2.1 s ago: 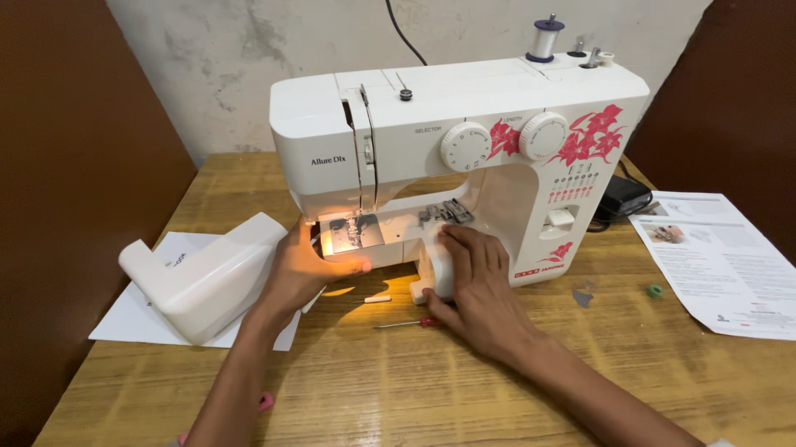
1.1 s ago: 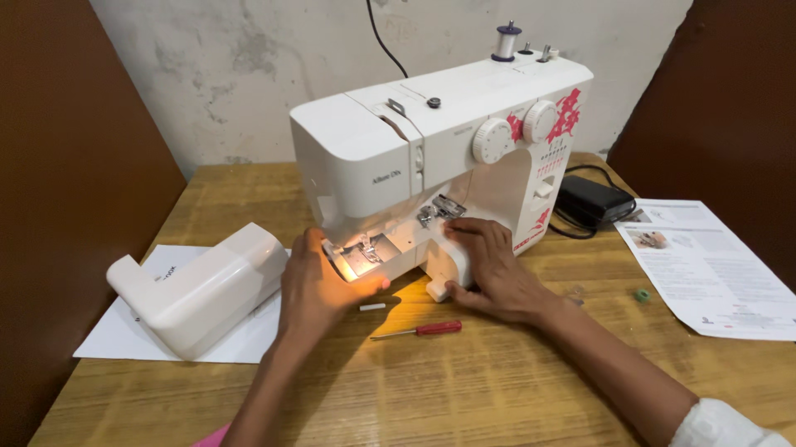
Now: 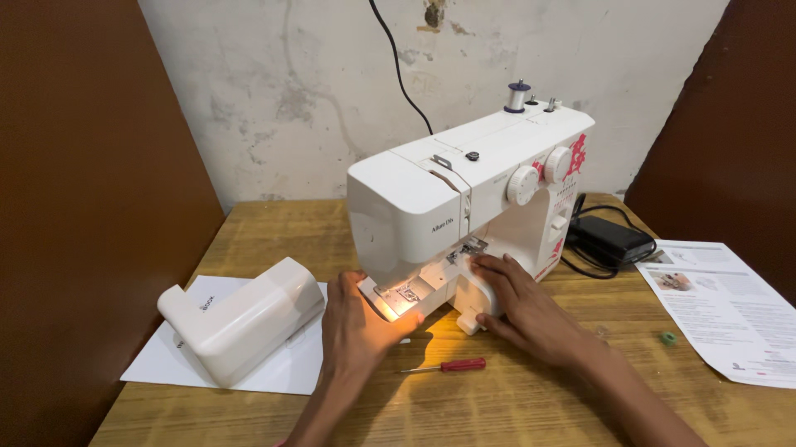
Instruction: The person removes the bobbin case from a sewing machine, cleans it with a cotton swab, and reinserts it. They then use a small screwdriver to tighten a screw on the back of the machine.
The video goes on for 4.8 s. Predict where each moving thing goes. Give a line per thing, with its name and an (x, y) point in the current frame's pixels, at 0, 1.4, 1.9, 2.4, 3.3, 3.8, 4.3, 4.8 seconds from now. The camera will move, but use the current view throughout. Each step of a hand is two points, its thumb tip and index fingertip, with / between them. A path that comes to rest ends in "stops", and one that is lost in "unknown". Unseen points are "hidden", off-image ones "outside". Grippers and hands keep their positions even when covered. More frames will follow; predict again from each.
white sewing machine: (466, 211) (478, 214) (477, 208) (482, 215) (489, 210) (491, 218) stops
red-handled screwdriver: (443, 366) (443, 366) (443, 366) (443, 366) (443, 366) (443, 366) (448, 377) (551, 353)
left hand: (420, 317)/(362, 278) (440, 324)/(383, 293) (452, 330)/(392, 294) (464, 342)/(403, 304) (466, 350)/(412, 309) (374, 286)/(408, 305) (385, 283)/(399, 301) (480, 292)/(474, 256)
right hand: (477, 316)/(477, 265) (488, 305)/(527, 259) (491, 298)/(519, 249) (496, 298)/(516, 246) (508, 295)/(505, 278) (477, 374)/(481, 323) (475, 389)/(487, 366) (581, 378)/(568, 359)

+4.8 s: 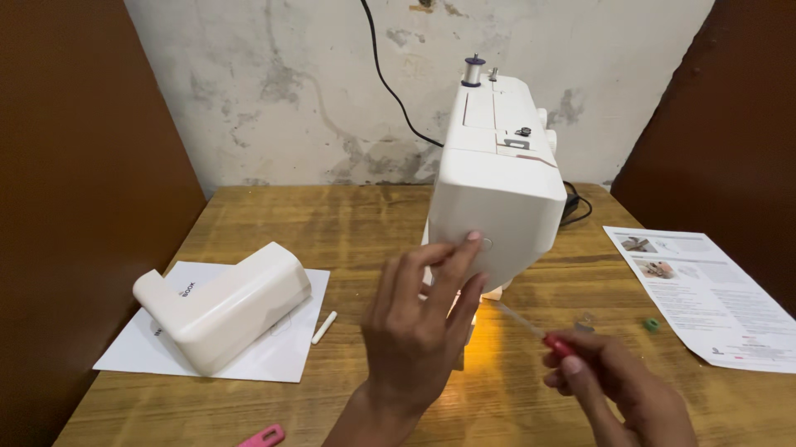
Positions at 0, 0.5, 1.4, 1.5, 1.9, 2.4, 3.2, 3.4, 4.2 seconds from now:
red-handled screwdriver: (547, 339) (575, 294) (544, 278) (544, 278) (542, 267) (550, 250) (532, 350) (528, 343) (519, 324)
left hand: (476, 276)/(472, 239) (485, 257)/(472, 245) (486, 262)/(478, 244) (489, 261)/(478, 244) (492, 258)/(479, 244) (487, 254)/(478, 245) (447, 245)/(433, 232) (427, 237)/(418, 232) (390, 246)/(385, 246)
right hand: (571, 364)/(558, 345) (571, 305)/(581, 279) (560, 306)/(561, 278) (562, 308)/(561, 276) (560, 296)/(555, 262) (570, 266)/(556, 244) (531, 356)/(531, 344) (521, 349)/(525, 341) (511, 225)/(507, 213)

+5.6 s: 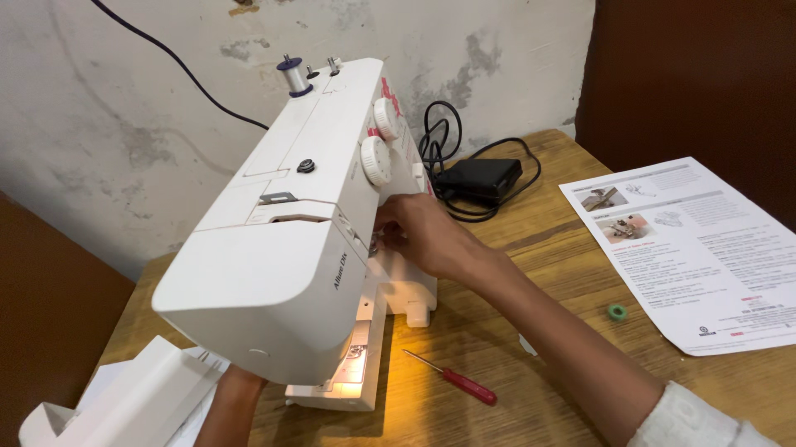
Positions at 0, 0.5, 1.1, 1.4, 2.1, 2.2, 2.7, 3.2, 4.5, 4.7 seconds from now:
white-handled seam ripper: (291, 403) (291, 403) (291, 403) (280, 395) (190, 335) (203, 344) (253, 415) (351, 417) (376, 343) (380, 343)
left hand: (296, 294)/(298, 282) (302, 294)/(304, 282) (271, 359)/(286, 346) (275, 409)/(273, 395) (183, 343)/(201, 326) (193, 349)/(205, 334) outside/(246, 423) outside/(304, 430) (298, 343)/(254, 267) (298, 344)/(255, 267)
right hand: (387, 240)/(370, 234) (406, 230)/(391, 219) (456, 251)/(465, 241) (494, 357)/(503, 335) (548, 445)/(551, 405) outside/(547, 408) outside/(458, 403) (366, 423)/(368, 396) (368, 364)/(392, 358) (371, 360)/(395, 359)

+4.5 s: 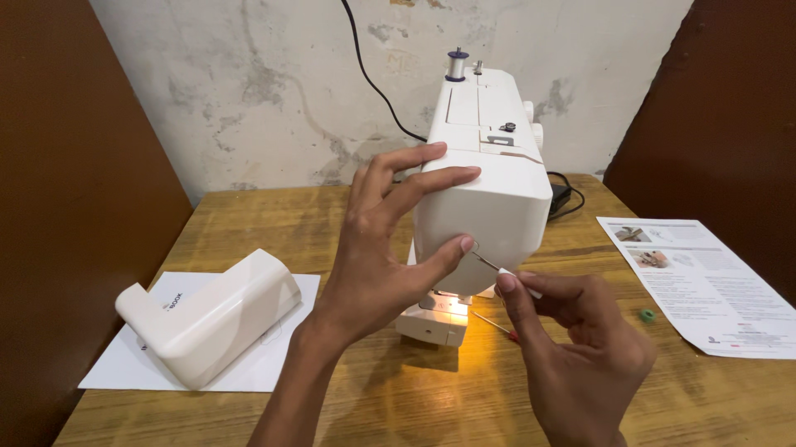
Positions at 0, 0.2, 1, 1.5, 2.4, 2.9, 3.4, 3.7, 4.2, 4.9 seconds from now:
left hand: (468, 252)/(470, 180) (468, 252)/(470, 181) (471, 251)/(473, 182) (473, 254)/(473, 182) (473, 250)/(471, 178) (474, 250)/(471, 177) (472, 248)/(472, 197) (461, 254)/(477, 232) (469, 252)/(469, 239) (463, 252)/(468, 237)
right hand: (510, 283)/(529, 283) (512, 281)/(531, 284) (505, 283)/(520, 282) (515, 279)/(525, 276) (512, 278)/(525, 271) (517, 266)/(518, 255) (514, 271)/(511, 267) (512, 269)/(512, 262) (511, 265)/(513, 259) (508, 275)/(522, 267)

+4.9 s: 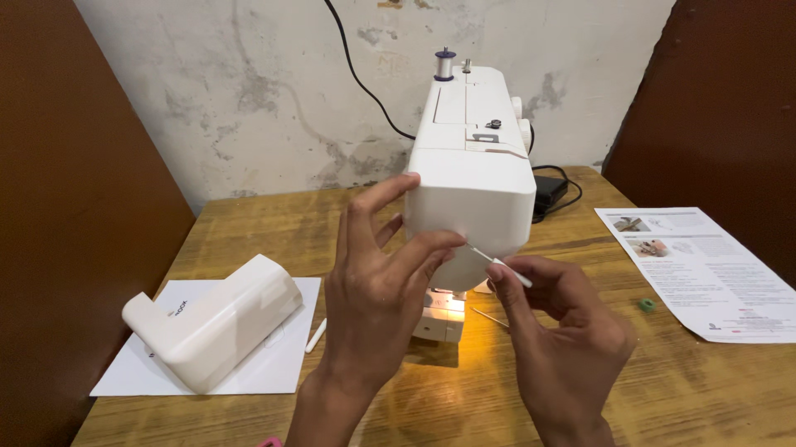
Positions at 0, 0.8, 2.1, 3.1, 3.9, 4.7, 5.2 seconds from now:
white-handled seam ripper: (500, 264) (502, 254) (502, 238) (498, 256) stops
right hand: (501, 272)/(515, 264) (507, 261)/(505, 251) (498, 240)/(520, 239) (504, 266)/(522, 262) (506, 266)/(516, 265) (498, 277)/(504, 261) (500, 278)/(502, 256)

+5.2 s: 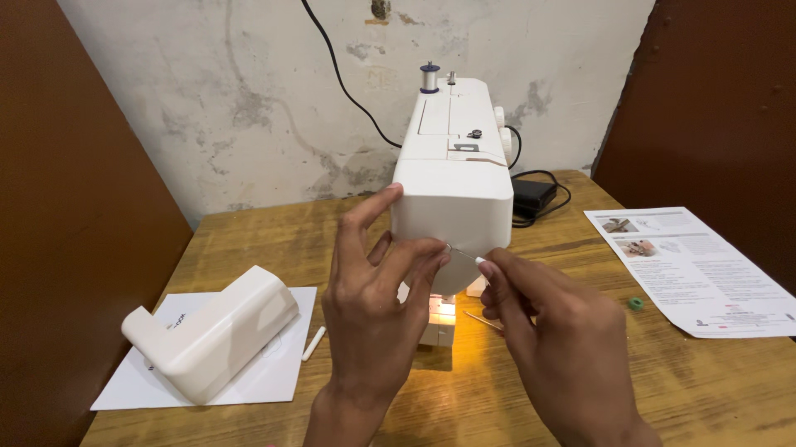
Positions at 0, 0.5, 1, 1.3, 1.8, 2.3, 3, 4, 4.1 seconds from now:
red-handled screwdriver: (496, 329) (496, 329) (496, 329) (496, 329) (496, 329) (496, 329) (496, 329) (509, 337) (512, 340)
white-handled seam ripper: (480, 261) (482, 259) (482, 260) (480, 262) (476, 264) (462, 326) (476, 357) stops
small round white screw cap: (446, 248) (446, 248) (446, 248) (444, 249) (442, 257) (391, 309) (372, 354) stops
left hand: (442, 254)/(437, 249) (440, 255)/(437, 249) (440, 255)/(435, 243) (439, 254)/(429, 243) (433, 258)/(431, 245) (390, 316)/(391, 303) (379, 357)/(369, 351) stops
right hand: (486, 279)/(488, 259) (496, 279)/(490, 246) (494, 278)/(491, 247) (491, 278)/(490, 250) (489, 279)/(488, 251) (469, 333)/(471, 317) (474, 361)/(481, 349) (527, 359)/(527, 333) (528, 357)/(529, 335)

